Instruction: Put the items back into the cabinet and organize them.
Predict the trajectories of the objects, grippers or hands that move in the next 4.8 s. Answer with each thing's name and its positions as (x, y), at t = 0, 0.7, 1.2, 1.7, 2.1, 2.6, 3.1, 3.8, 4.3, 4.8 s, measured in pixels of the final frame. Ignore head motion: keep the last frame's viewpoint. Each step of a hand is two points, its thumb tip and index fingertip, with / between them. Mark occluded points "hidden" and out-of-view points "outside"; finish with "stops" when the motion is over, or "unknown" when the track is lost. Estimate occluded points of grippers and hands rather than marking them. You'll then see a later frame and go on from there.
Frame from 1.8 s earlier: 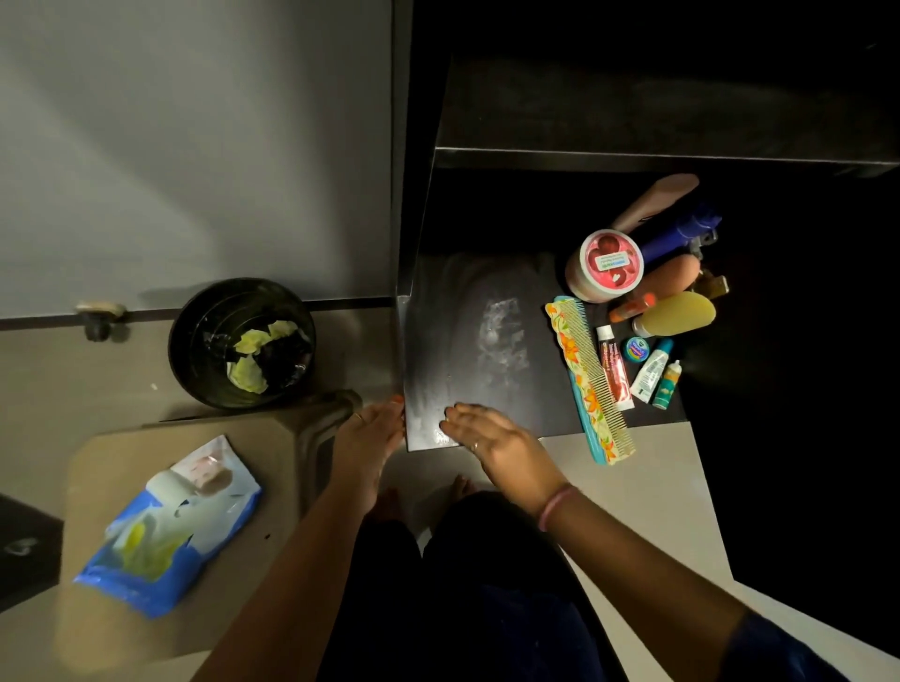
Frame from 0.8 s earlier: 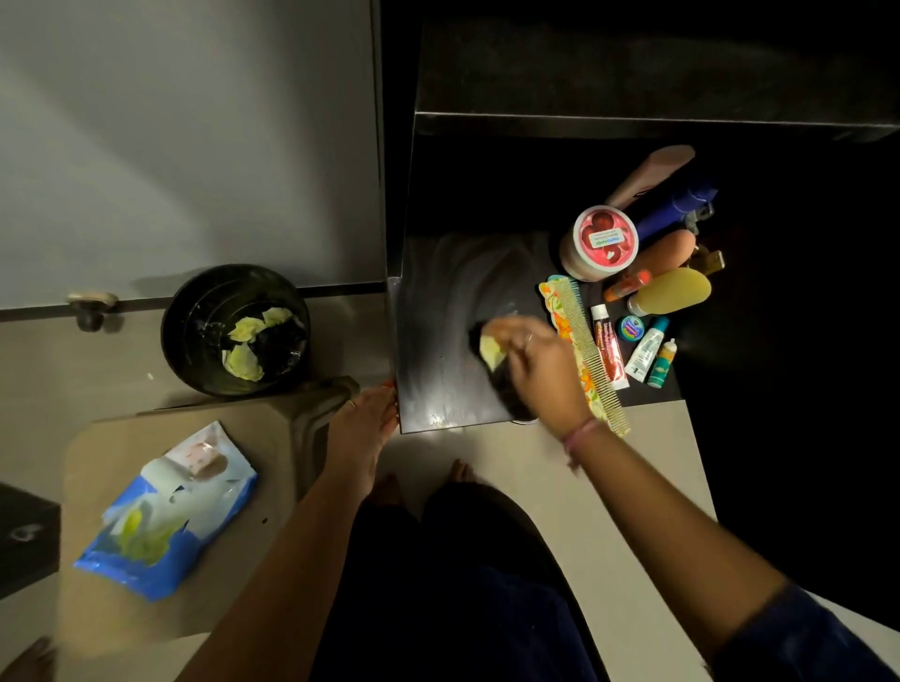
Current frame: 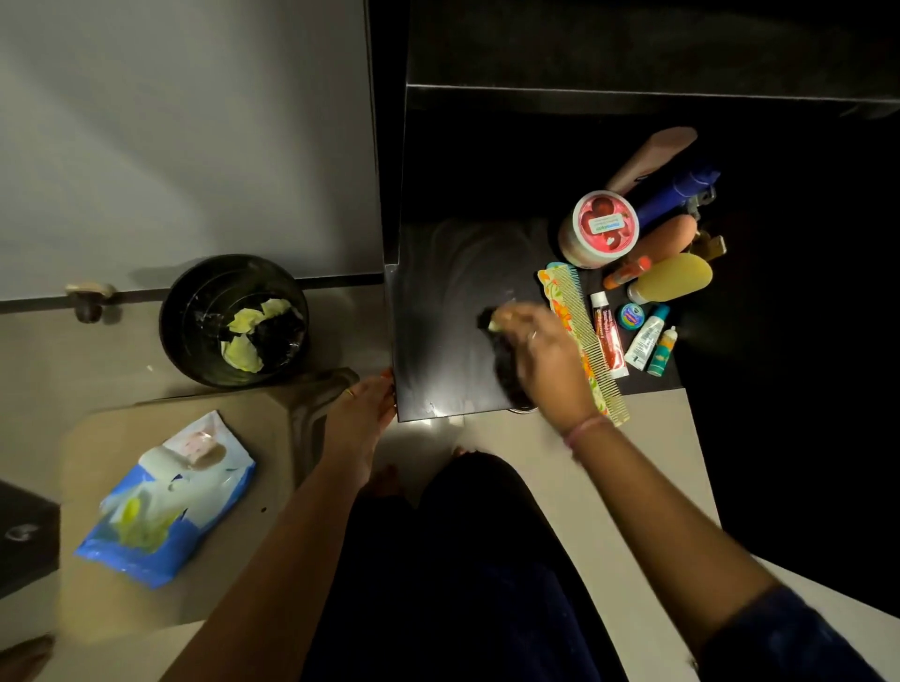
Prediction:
small yellow wipe: (495, 323) (501, 315) (498, 317) (477, 393) (542, 396) (583, 493) hidden hidden hidden hidden
cream comb with floral side: (585, 345) (585, 345) (585, 345) (585, 345) (585, 345) (585, 345) (585, 345) (483, 458) (485, 483) outside
left hand: (387, 381)/(402, 373) (392, 381)/(406, 374) (393, 385)/(405, 380) (393, 387)/(407, 378) (393, 395)/(402, 380) (399, 426)/(403, 423) (441, 479)/(444, 476) (423, 452)/(428, 447) (432, 478)/(437, 473) (381, 486)/(393, 484)
right hand: (514, 337)/(496, 322) (518, 334)/(497, 309) (525, 321)/(507, 310) (496, 398)/(477, 377) (545, 399)/(548, 381) (586, 483)/(583, 471) (499, 491)/(509, 492) (495, 452)/(496, 443) (479, 479)/(470, 470) (513, 579)/(539, 511)

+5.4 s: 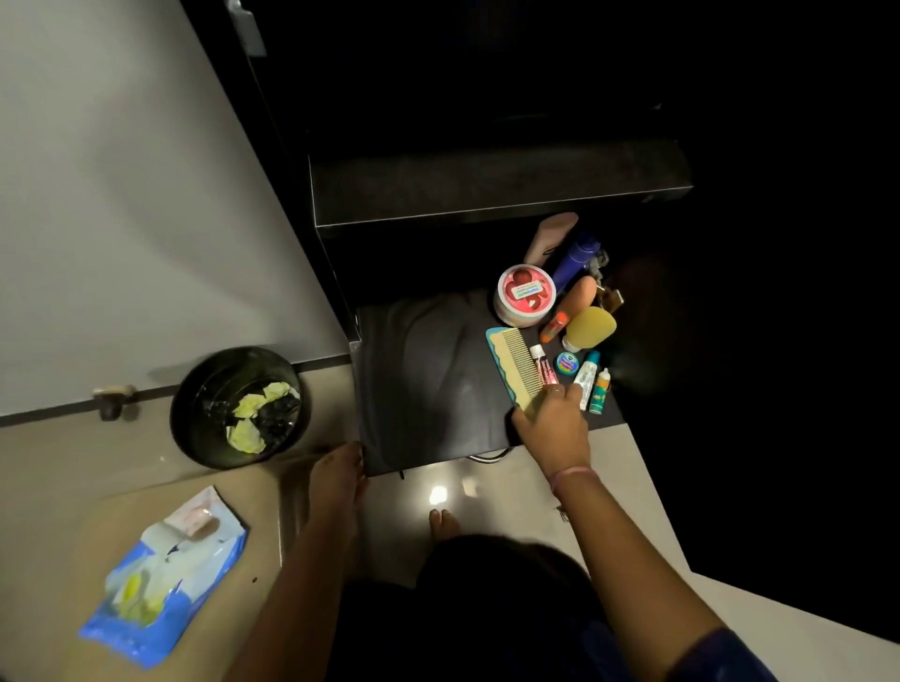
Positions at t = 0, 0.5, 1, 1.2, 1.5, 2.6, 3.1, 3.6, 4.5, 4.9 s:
small yellow wipe: hidden hidden (499, 455) (491, 391) (469, 373) (385, 479) (353, 476) (416, 386) (341, 461) (425, 327)
left hand: (361, 448)/(372, 445) (361, 446)/(369, 446) (361, 450)/(367, 446) (360, 451)/(368, 446) (360, 454)/(368, 448) (358, 464)/(366, 455) (352, 476)/(358, 478) (340, 478)/(351, 474) (371, 483)/(373, 479) (372, 473)/(372, 475)
right hand: (518, 408)/(547, 392) (509, 389)/(536, 368) (497, 436)/(489, 428) (491, 397)/(490, 376) (485, 372)/(478, 362) (405, 485)/(391, 473) (369, 488)/(356, 471) (420, 398)/(422, 393) (355, 471)/(340, 464) (428, 330)/(431, 329)

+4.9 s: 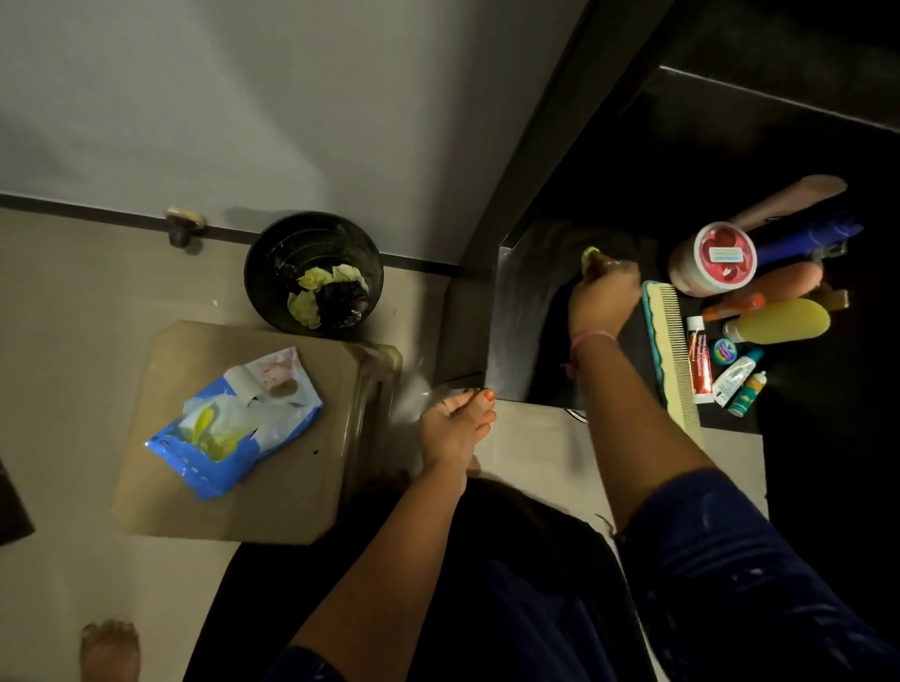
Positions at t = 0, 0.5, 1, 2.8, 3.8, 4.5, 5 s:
small yellow wipe: (591, 259) (449, 284) (507, 255) hidden (494, 271) (486, 313) (612, 364)
left hand: (490, 395)/(481, 395) (488, 398)/(488, 398) (489, 395)/(489, 394) (489, 395)/(487, 394) (490, 392)/(489, 395) (482, 414)/(485, 396) (453, 409)/(456, 402)
right hand: (597, 263)/(593, 262) (474, 294)/(453, 276) (523, 277)/(509, 251) (560, 197)/(548, 198) (517, 282)/(500, 270) (499, 324)/(487, 316) (627, 379)/(621, 359)

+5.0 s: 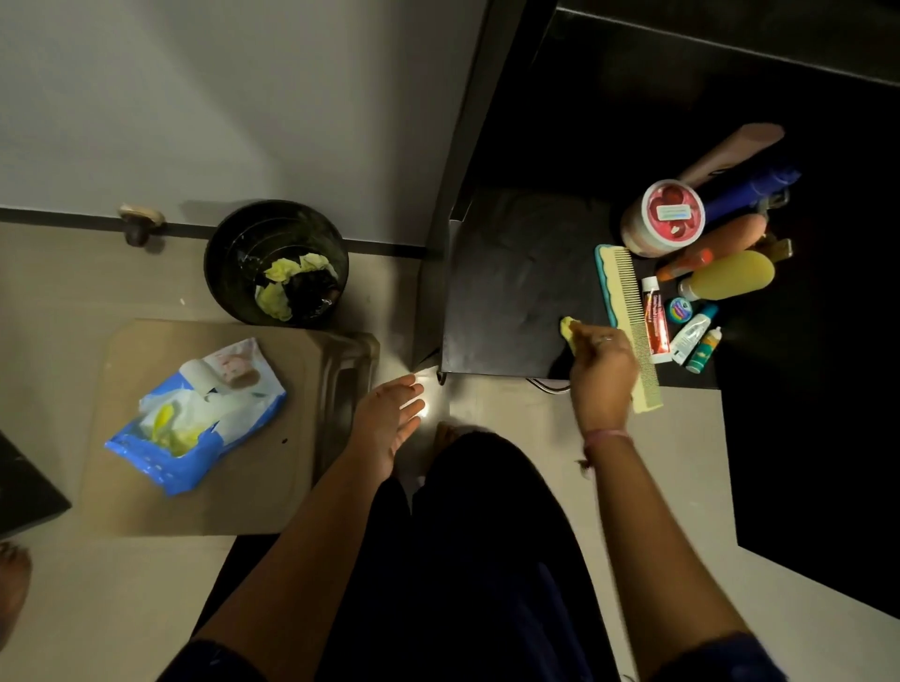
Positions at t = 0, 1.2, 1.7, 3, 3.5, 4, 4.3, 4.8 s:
small yellow wipe: (568, 330) (548, 274) (594, 360) (585, 218) (534, 225) (486, 232) (458, 236) (445, 275)
left hand: (414, 387)/(418, 379) (447, 358)/(446, 359) (447, 358)/(444, 356) (447, 362)/(443, 356) (447, 361)/(443, 353) (445, 361)/(443, 356) (446, 360)/(445, 355) (432, 377)/(433, 364)
right hand: (583, 343)/(576, 324) (555, 297)/(556, 284) (600, 364)/(603, 352) (597, 230)/(595, 223) (573, 175)/(571, 173) (503, 190)/(490, 183) (471, 239)/(468, 238) (460, 292)/(440, 271)

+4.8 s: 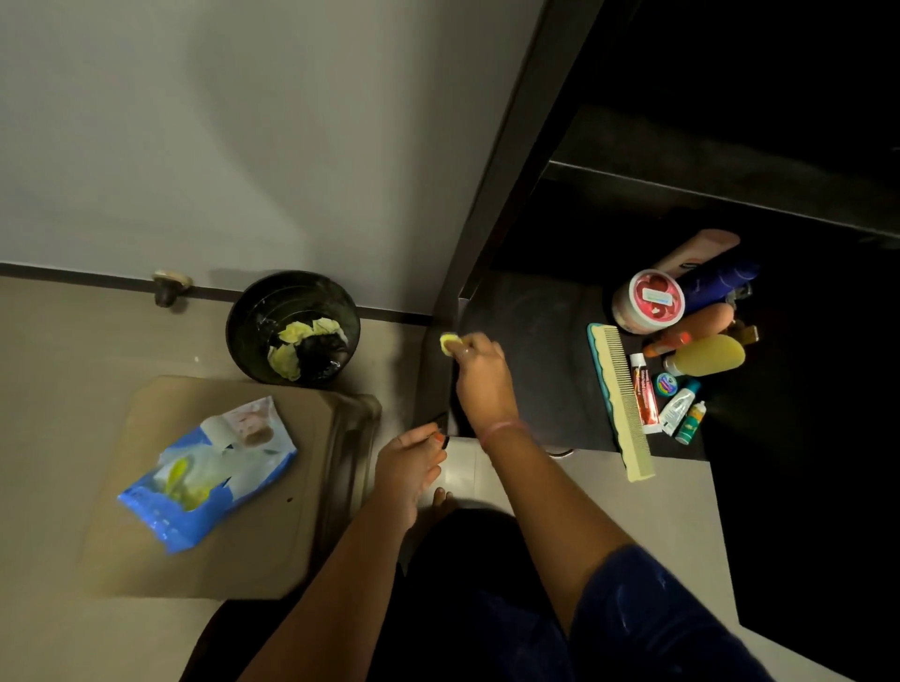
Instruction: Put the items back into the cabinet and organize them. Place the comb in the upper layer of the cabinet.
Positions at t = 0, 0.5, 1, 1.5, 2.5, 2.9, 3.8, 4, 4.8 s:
small yellow wipe: (450, 343) (443, 399) (308, 324) (308, 324) hidden hidden hidden hidden hidden
cream comb with floral side: (623, 401) (623, 401) (623, 401) (622, 395) (608, 407) (611, 395) outside hidden outside
turquoise comb: (603, 387) (603, 387) (603, 387) (605, 385) (591, 395) (590, 395) outside hidden outside
left hand: (438, 439)/(439, 428) (353, 477)/(361, 467) (295, 472)/(309, 458) (414, 445)/(424, 434) (616, 411)/(632, 411) (598, 354)/(581, 356) unknown
right hand: (466, 362)/(449, 342) (424, 414)/(431, 392) (303, 277)/(310, 278) (597, 435)/(604, 441) (638, 465)/(626, 461) (676, 463)/(656, 456) unknown

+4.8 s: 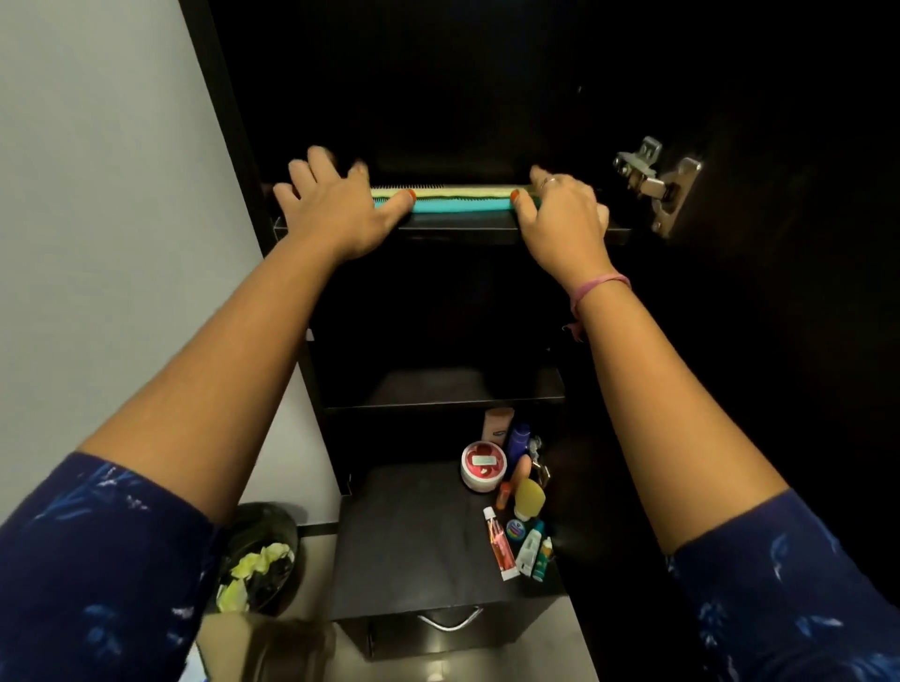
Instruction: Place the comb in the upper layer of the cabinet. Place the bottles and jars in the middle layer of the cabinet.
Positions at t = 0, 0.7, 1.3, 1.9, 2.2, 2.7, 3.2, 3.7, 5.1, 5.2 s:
round jar with pink lid: (484, 465) (484, 465) (485, 465) (441, 453) (413, 394) (370, 356) (354, 359) stops
pale pink lotion bottle: (496, 425) (496, 425) (496, 425) (496, 425) (496, 425) (496, 425) (496, 425) hidden (426, 340) (425, 340)
dark blue lotion bottle: (517, 444) (517, 444) (517, 444) (517, 444) (517, 444) (517, 444) (517, 444) (507, 454) (477, 336) (477, 333)
left hand: (406, 194)/(360, 163) (461, 487)/(457, 451) (499, 483)/(470, 445) (465, 475)/(431, 427) (436, 418)/(399, 363) (385, 369)/(354, 340) (457, 451)/(456, 449) (506, 431)/(492, 434) (429, 332)/(413, 325) (426, 330)/(408, 326)
right hand: (521, 184)/(535, 161) (525, 494)/(521, 482) (493, 545)/(504, 536) (428, 491)/(459, 451) (404, 437)/(437, 398) (380, 390)/(396, 364) (501, 450)/(506, 443) (515, 431)/(524, 438) (471, 313)/(490, 290) (473, 312)/(489, 286)

